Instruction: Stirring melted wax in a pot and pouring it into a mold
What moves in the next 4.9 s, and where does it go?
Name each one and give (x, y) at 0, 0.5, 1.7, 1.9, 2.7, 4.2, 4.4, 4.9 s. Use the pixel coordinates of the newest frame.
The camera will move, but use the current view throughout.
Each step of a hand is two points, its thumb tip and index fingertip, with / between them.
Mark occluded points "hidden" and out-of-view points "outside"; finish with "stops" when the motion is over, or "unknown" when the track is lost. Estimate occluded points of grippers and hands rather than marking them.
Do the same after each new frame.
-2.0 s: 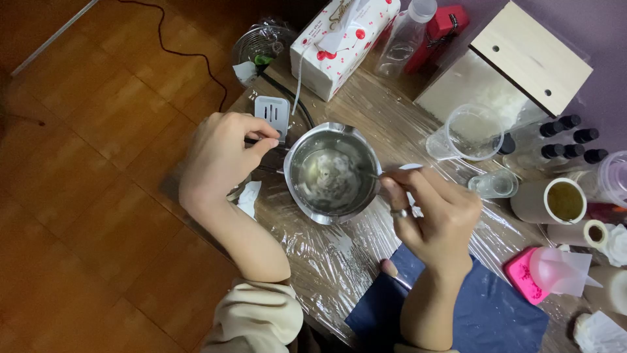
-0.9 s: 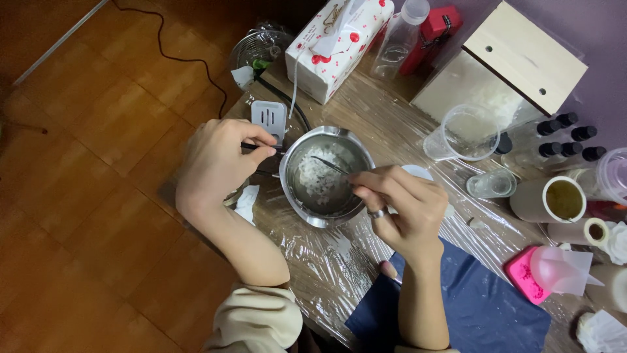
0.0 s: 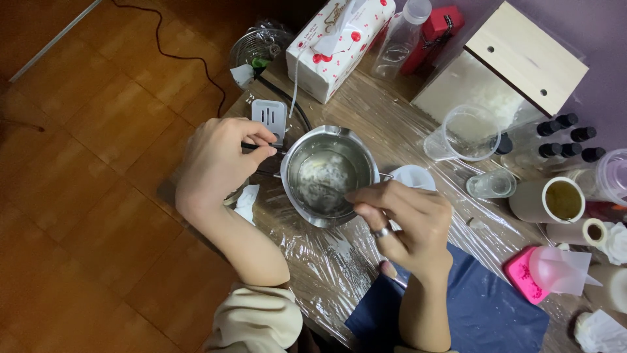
thin metal stirring spoon: (338, 194) (364, 184) (364, 190) (349, 205) (347, 169) (362, 181) (351, 202) (329, 182)
right hand: (356, 202)/(350, 205) (374, 188)/(372, 193) (373, 190)/(375, 200) (359, 205)/(358, 212) (361, 180)/(360, 185) (379, 180)/(377, 196) (360, 201)/(366, 213) (340, 191)/(339, 192)

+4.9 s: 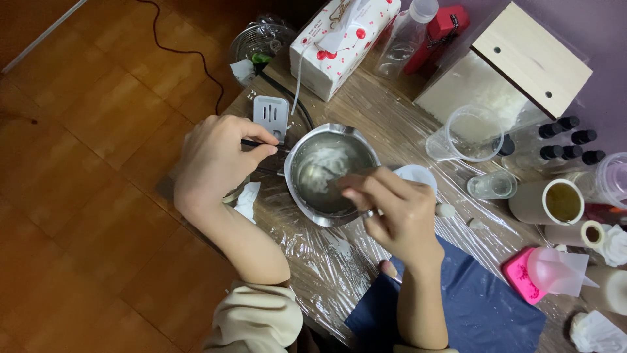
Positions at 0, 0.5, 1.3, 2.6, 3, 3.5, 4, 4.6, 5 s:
thin metal stirring spoon: (335, 180) (364, 183) (370, 185) (364, 195) (363, 178) (342, 183) (368, 190) (365, 174) (357, 201)
left hand: (264, 148)/(272, 148) (279, 145)/(282, 148) (283, 151)/(285, 149) (313, 153)/(322, 156) (299, 143)/(301, 119) (281, 163)/(282, 138) (278, 154)/(286, 149) (265, 155)/(272, 145) (262, 153)/(273, 148)
right hand: (347, 190)/(345, 190) (379, 185)/(376, 196) (385, 186)/(381, 200) (377, 199)/(374, 206) (373, 188)/(373, 189) (357, 203)/(348, 202) (376, 196)/(380, 204) (375, 182)/(378, 191) (370, 202)/(365, 209)

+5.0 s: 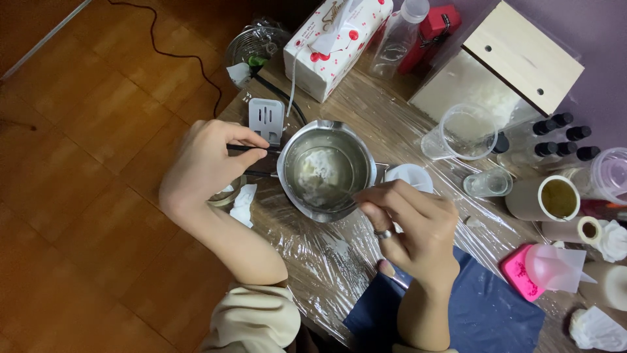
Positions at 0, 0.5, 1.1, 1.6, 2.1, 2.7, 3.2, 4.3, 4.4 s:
thin metal stirring spoon: (348, 200) (354, 157) (360, 162) (343, 171) (335, 169) (331, 170) (329, 170) (357, 198) (349, 195)
left hand: (255, 154)/(266, 149) (258, 149)/(267, 145) (258, 147)/(269, 143) (258, 147)/(268, 141) (261, 146)/(268, 140) (259, 144)/(268, 141) (261, 142)/(266, 137) (264, 139)/(265, 130) (265, 140)/(265, 129)
right hand: (360, 201)/(356, 207) (367, 174)/(363, 177) (376, 177)/(366, 181) (362, 188)/(359, 192) (351, 187)/(346, 188) (343, 184)/(338, 188) (346, 190)/(339, 189) (369, 192)/(364, 202) (361, 190)/(359, 203)

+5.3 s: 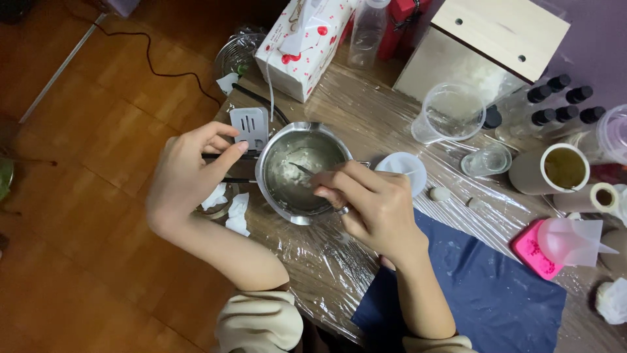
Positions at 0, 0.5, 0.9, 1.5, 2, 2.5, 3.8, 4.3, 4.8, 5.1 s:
thin metal stirring spoon: (305, 171) (310, 173) (309, 175) (306, 178) (304, 180) (328, 170) (332, 181) (329, 167) (311, 182) (315, 173)
left hand: (241, 145)/(238, 137) (246, 137)/(254, 132) (319, 193)/(321, 184) (317, 189)/(314, 194) (305, 184)/(316, 171) (313, 178)/(315, 164) (302, 176)/(303, 156) (304, 177)/(301, 155) (305, 179)/(301, 152) (304, 175)/(300, 149)
right hand: (320, 188)/(318, 192) (319, 183)/(322, 188) (331, 185)/(327, 184) (333, 184)/(327, 190) (324, 186)/(315, 188) (347, 171)/(341, 177) (355, 178)/(343, 186) (357, 171)/(339, 174) (336, 183)/(317, 187) (346, 178)/(325, 181)

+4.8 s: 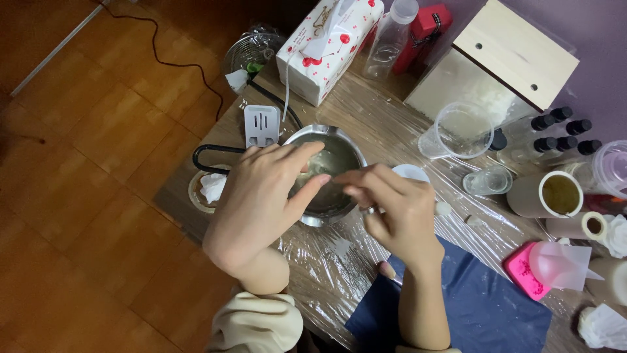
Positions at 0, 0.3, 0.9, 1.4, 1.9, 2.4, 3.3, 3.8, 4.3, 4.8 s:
thin metal stirring spoon: (332, 180) (335, 172) (351, 171) (334, 177) (349, 176) (342, 178) (330, 181) (343, 175) (343, 180) (338, 182)
right hand: (356, 184)/(337, 186) (366, 180)/(345, 181) (379, 175)/(362, 180) (358, 184)/(343, 185) (372, 177)/(361, 182) (340, 198)/(324, 194) (352, 187)/(340, 191) (371, 179)/(353, 185) (369, 183)/(352, 187) (357, 186)/(345, 187)

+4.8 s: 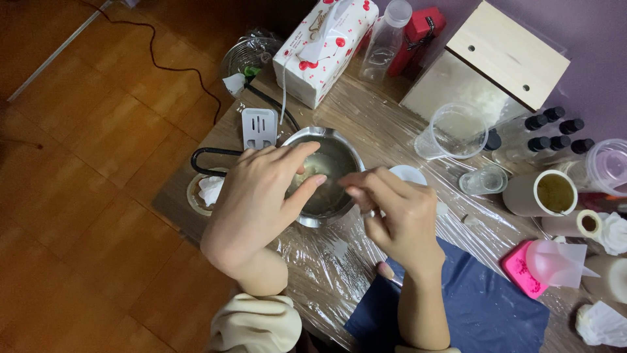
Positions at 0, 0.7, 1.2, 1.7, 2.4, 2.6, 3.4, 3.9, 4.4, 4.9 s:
thin metal stirring spoon: (335, 182) (345, 176) (345, 184) (345, 193) (347, 163) (353, 183) (354, 173) (328, 179) (347, 190) (365, 178)
left hand: (322, 177)/(318, 149) (318, 175)/(317, 149) (318, 175)/(317, 149) (318, 174)/(316, 148) (320, 175)/(317, 149) (319, 174)/(317, 149) (319, 175)/(317, 149) (317, 175)/(318, 148) (316, 173)/(317, 153) (285, 237)/(299, 232)
right hand: (354, 186)/(342, 188) (367, 177)/(356, 183) (337, 189)/(329, 189) (356, 190)/(355, 197) (383, 172)/(368, 176) (373, 183)/(362, 187) (372, 171)/(363, 178) (343, 183)/(337, 183) (361, 182)/(359, 191) (379, 175)/(376, 179)

